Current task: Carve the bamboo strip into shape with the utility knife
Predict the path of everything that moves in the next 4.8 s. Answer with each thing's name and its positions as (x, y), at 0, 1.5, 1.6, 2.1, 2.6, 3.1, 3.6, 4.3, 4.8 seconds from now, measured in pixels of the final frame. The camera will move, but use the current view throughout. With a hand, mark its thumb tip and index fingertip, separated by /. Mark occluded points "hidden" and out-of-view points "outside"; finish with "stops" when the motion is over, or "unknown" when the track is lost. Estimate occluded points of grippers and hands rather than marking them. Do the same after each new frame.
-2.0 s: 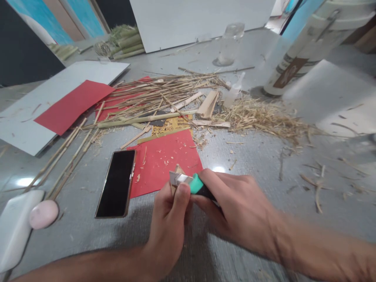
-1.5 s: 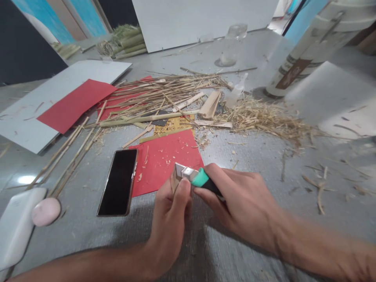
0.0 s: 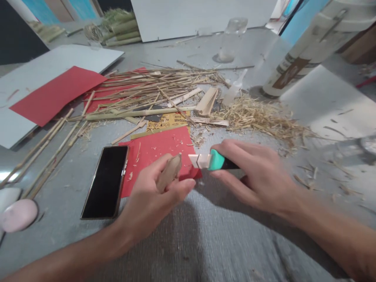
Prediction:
green and black utility knife: (216, 161) (205, 177) (205, 177) (206, 173) (212, 167) (195, 186) (195, 187) (195, 185) (196, 189)
short flat bamboo strip: (169, 173) (171, 176) (170, 179) (170, 180) (174, 177) (173, 172) (175, 170) (175, 170) (180, 171)
left hand: (194, 176)/(172, 185) (199, 182)/(164, 191) (199, 181)/(165, 192) (198, 177)/(165, 195) (188, 179)/(184, 192) (187, 182)/(188, 186) (189, 181)/(185, 190) (191, 185)/(186, 186) (193, 183)/(187, 197)
right hand: (210, 169)/(215, 167) (198, 187)/(210, 179) (199, 187)/(212, 179) (201, 180)/(213, 176) (206, 175)/(208, 170) (193, 201)/(197, 198) (193, 201)/(200, 199) (192, 199)/(200, 199) (195, 204)/(202, 203)

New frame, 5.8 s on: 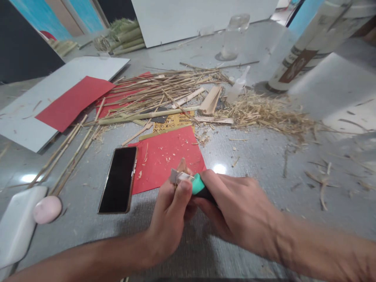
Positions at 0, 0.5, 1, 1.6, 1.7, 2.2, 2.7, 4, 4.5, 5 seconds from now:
green and black utility knife: (199, 185) (200, 186) (199, 188) (201, 186) (200, 186) (200, 185) (201, 185) (203, 180) (202, 177) (207, 178)
short flat bamboo strip: (182, 167) (183, 169) (183, 170) (185, 169) (185, 168) (182, 168) (184, 169) (176, 184) (175, 182) (179, 181)
left hand: (193, 174)/(188, 195) (187, 177)/(188, 196) (195, 177)/(191, 194) (191, 180)/(192, 196) (192, 179)/(189, 200) (193, 179)/(184, 202) (193, 178)/(185, 201) (196, 176)/(183, 204) (191, 173)/(182, 203) (199, 175)/(186, 204)
right hand: (195, 196)/(207, 201) (198, 199)/(207, 201) (199, 201)/(206, 201) (201, 199)/(207, 201) (200, 198)/(208, 200) (199, 198)/(208, 200) (199, 198)/(206, 199) (202, 191)/(211, 192) (200, 190)/(210, 191) (206, 188)/(218, 190)

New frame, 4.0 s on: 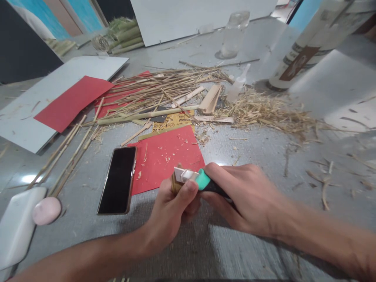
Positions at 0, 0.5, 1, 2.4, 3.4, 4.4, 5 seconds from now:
green and black utility knife: (203, 180) (202, 177) (207, 178) (209, 175) (208, 177) (208, 179) (209, 175)
left hand: (195, 176)/(183, 205) (190, 173)/(182, 203) (199, 176)/(185, 205) (200, 178)/(186, 197) (197, 175)/(178, 203) (196, 177)/(181, 202) (190, 174)/(178, 206)
right hand: (202, 191)/(211, 192) (199, 190)/(210, 191) (206, 189)/(218, 191) (209, 183)/(214, 178) (206, 187)/(213, 178) (207, 186)/(210, 182) (205, 187)/(210, 174)

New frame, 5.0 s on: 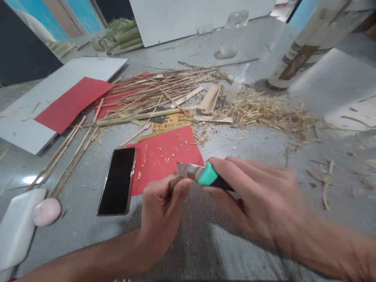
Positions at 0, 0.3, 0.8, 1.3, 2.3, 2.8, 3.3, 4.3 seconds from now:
green and black utility knife: (208, 175) (211, 174) (209, 185) (208, 182) (220, 173) (213, 189) (213, 189) (205, 177)
left hand: (189, 175)/(177, 206) (206, 187)/(181, 203) (223, 207)/(185, 209) (219, 196)/(188, 215) (187, 195)/(192, 201) (202, 203)/(190, 206) (204, 203)/(186, 205) (190, 176)/(174, 201)
right hand: (204, 188)/(209, 175) (207, 185)/(211, 177) (209, 192)/(207, 184) (206, 193)/(209, 181) (213, 182)/(216, 179) (208, 201)/(208, 190) (208, 202)/(208, 189) (201, 187)/(210, 182)

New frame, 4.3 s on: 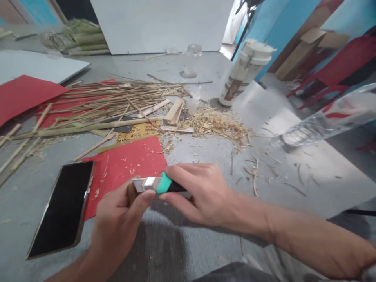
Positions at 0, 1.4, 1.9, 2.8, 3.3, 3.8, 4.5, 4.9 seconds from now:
green and black utility knife: (164, 184) (167, 189) (166, 190) (167, 195) (182, 157) (182, 155) (183, 154) (181, 165)
short flat bamboo strip: (132, 192) (132, 198) (132, 199) (130, 204) (139, 195) (144, 197) (155, 198) (153, 215)
left hand: (150, 186)/(135, 214) (162, 196)/(148, 212) (159, 192)/(139, 216) (170, 206)/(135, 223) (150, 194)/(146, 218) (149, 173)/(150, 172) (153, 176)/(152, 174) (154, 183)/(153, 176)
right hand: (159, 195)/(170, 188) (162, 200)/(166, 189) (162, 200)/(166, 190) (162, 205)/(166, 197) (176, 164)/(182, 166) (176, 162)/(182, 166) (173, 162)/(171, 157) (170, 171)/(187, 177)

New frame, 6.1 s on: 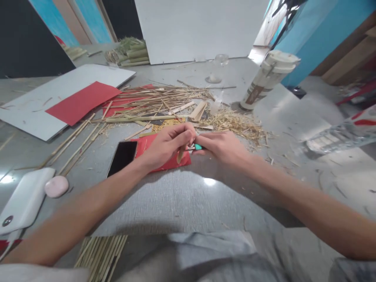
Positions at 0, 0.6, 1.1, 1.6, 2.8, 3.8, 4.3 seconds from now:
green and black utility knife: (198, 146) (194, 147) (193, 149) (193, 151) (193, 148) (192, 153) (190, 147)
left hand: (194, 133)/(189, 148) (188, 139)/(185, 148) (184, 142)/(181, 151) (186, 144)/(183, 151) stops
right hand: (190, 155)/(194, 150) (188, 150)/(195, 148) (187, 152)/(195, 153) (188, 153)/(195, 155) (195, 141)/(198, 153) (194, 142)/(198, 154) (193, 143)/(196, 153)

